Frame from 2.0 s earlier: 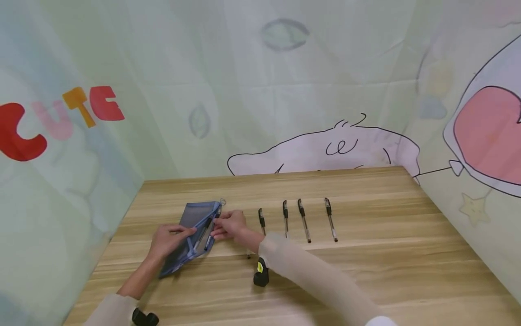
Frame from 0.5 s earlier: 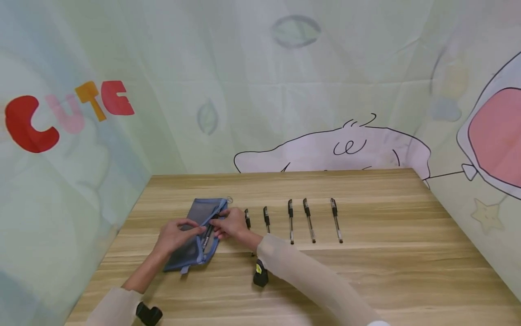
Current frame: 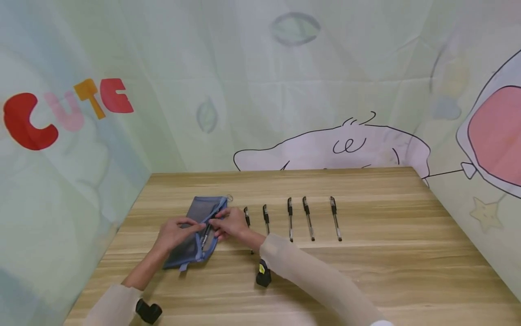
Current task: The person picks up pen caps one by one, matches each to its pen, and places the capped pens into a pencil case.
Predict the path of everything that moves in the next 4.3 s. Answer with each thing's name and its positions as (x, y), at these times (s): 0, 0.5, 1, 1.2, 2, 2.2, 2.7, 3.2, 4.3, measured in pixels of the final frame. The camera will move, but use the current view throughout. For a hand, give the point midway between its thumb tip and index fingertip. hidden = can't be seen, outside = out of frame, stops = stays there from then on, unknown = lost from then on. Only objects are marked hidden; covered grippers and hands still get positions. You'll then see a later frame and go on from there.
black capped pen: (248, 228) (248, 228) (248, 228) (248, 228) (246, 219) (242, 219) (232, 217) (222, 221) (214, 229)
right hand: (204, 218) (220, 216) (239, 216) (239, 219) (236, 214) (233, 211) (225, 206) (216, 210) (210, 219)

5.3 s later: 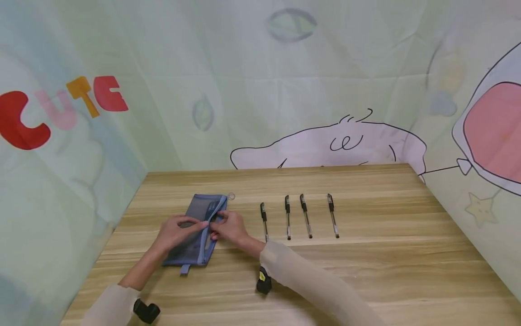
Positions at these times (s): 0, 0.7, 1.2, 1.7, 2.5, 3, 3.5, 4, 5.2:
black capped pen: (265, 225) (265, 225) (265, 225) (265, 225) (265, 225) (265, 225) (265, 225) (267, 222) (236, 219)
right hand: (205, 218) (204, 218) (203, 216) (203, 216) (236, 209) (258, 209) (256, 216) (255, 222) (227, 216)

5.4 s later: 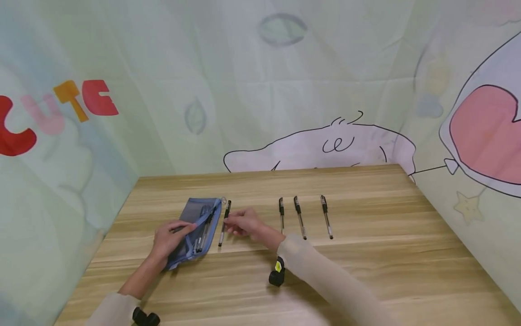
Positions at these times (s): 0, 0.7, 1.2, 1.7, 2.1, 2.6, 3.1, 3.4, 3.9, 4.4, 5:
black capped pen: (225, 223) (212, 228) (210, 229) (208, 229) (209, 229) (207, 229) (204, 230) (204, 230) hidden hidden hidden
right hand: (216, 219) (204, 220) (203, 219) (204, 221) (203, 220) (201, 220) (199, 224) (210, 223) (255, 211) (275, 211) (271, 209)

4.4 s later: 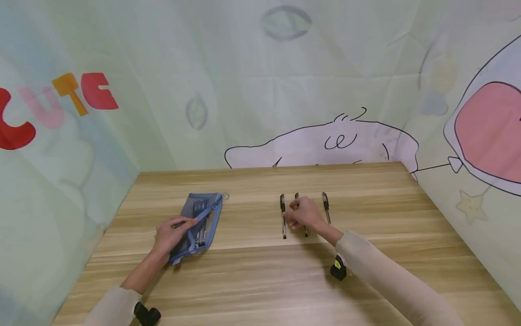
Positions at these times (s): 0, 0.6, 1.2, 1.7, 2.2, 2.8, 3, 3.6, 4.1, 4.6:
black capped pen: (283, 216) (281, 214) (281, 213) (262, 214) (235, 216) (218, 219) (215, 220) (210, 224) (210, 225) (207, 228)
right hand: (276, 208) (272, 206) (269, 210) (251, 209) (225, 212) (208, 216) (206, 216) (199, 222) stops

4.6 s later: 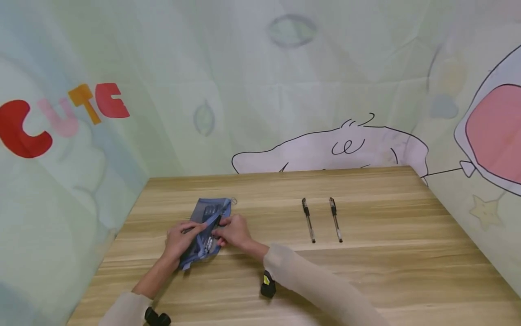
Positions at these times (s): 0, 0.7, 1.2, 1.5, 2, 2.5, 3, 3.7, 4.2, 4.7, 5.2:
black capped pen: (309, 220) (309, 220) (309, 220) (309, 220) (309, 220) (309, 220) (307, 220) (301, 216) (286, 216) (265, 221) (238, 227)
right hand: (208, 227) (242, 219) (280, 209) (298, 208) (305, 211) (298, 213) (295, 217) (290, 212) (275, 211) (255, 217) (229, 222)

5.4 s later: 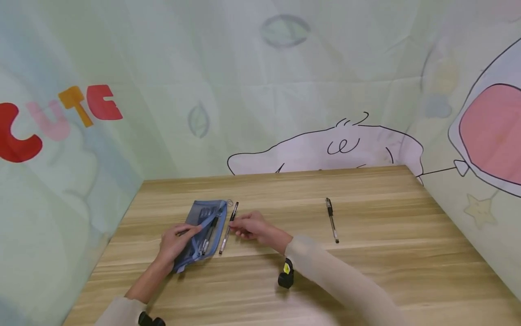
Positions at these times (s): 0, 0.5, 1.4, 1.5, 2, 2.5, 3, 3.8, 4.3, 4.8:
black capped pen: (229, 228) (222, 226) (218, 228) (217, 228) (212, 232) stops
right hand: (221, 225) (214, 223) (212, 219) (212, 218) (207, 221) (210, 225) (262, 217) (324, 212) (320, 219) (314, 216)

